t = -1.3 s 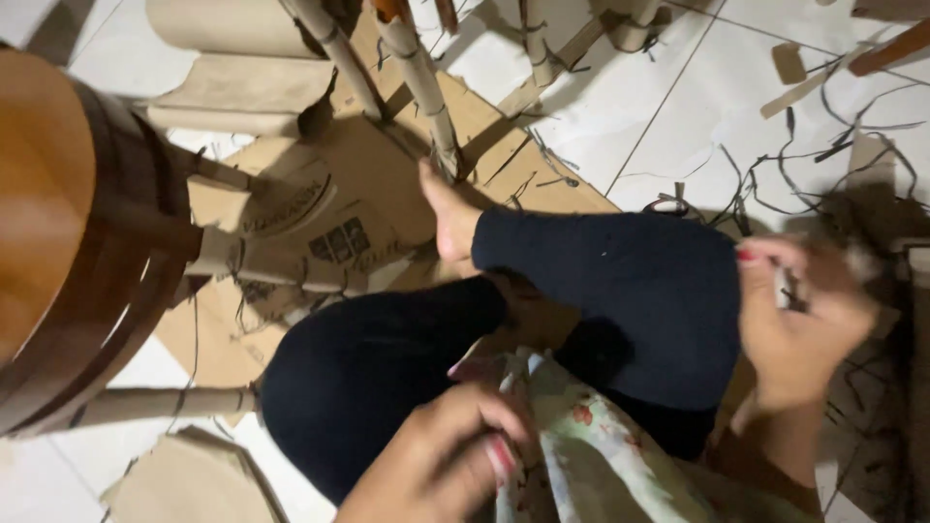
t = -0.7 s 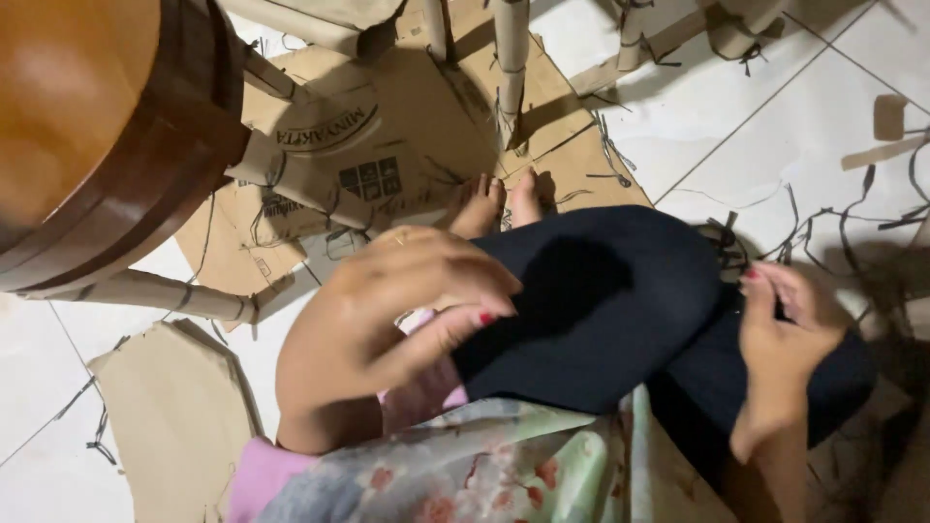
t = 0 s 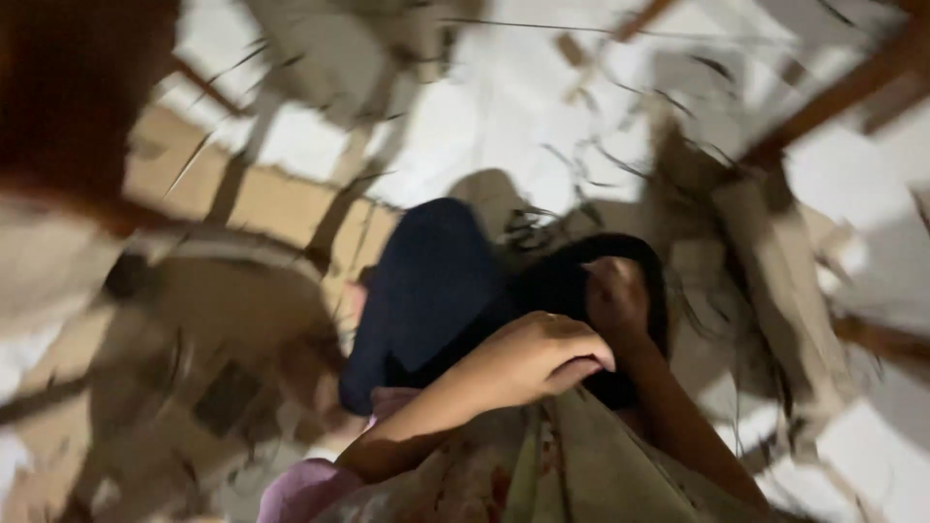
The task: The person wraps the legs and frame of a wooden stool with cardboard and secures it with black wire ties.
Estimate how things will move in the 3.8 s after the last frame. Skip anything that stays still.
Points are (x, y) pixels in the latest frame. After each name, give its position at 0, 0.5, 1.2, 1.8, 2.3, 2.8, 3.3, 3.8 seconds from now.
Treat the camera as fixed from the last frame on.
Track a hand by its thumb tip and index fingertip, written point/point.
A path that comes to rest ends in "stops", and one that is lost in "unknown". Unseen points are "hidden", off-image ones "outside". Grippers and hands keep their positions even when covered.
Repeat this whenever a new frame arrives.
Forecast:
wooden chair with cardboard-wrapped top: hidden (858, 29) (858, 29) (858, 29) (858, 29) (858, 29) outside (888, 62)
left hand: (606, 361)/(608, 362) (609, 426)/(616, 419) (632, 434)/(639, 451) (669, 370)/(667, 364) (683, 299)/(677, 289) (712, 134)/(712, 143) (686, 159)/(681, 126) (669, 266)/(659, 252)
right hand: (598, 270)/(589, 262) (594, 341)/(589, 324) (617, 325)/(620, 311) (650, 276)/(655, 267) (670, 281)/(672, 282) (747, 137)/(800, 135) (735, 165)/(760, 159) (695, 215)/(724, 208)

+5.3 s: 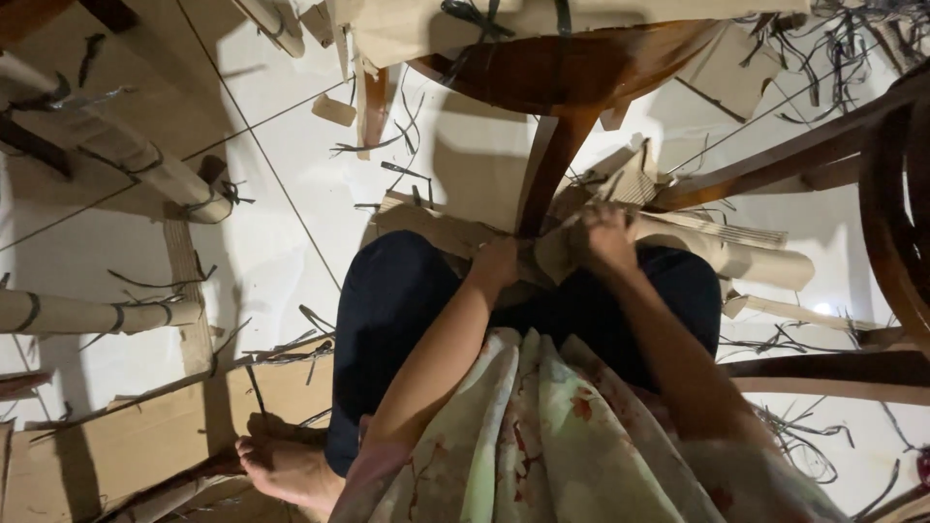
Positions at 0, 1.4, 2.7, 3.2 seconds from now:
small corrugated cardboard piece: (429, 225) (429, 225) (486, 183) (490, 179)
left hand: (514, 266)/(510, 260) (482, 263)/(487, 263) (467, 209)/(463, 205) (474, 212)/(471, 218)
right hand: (586, 231)/(579, 212) (540, 256)/(522, 244) (508, 257)/(513, 253) (561, 240)/(567, 216)

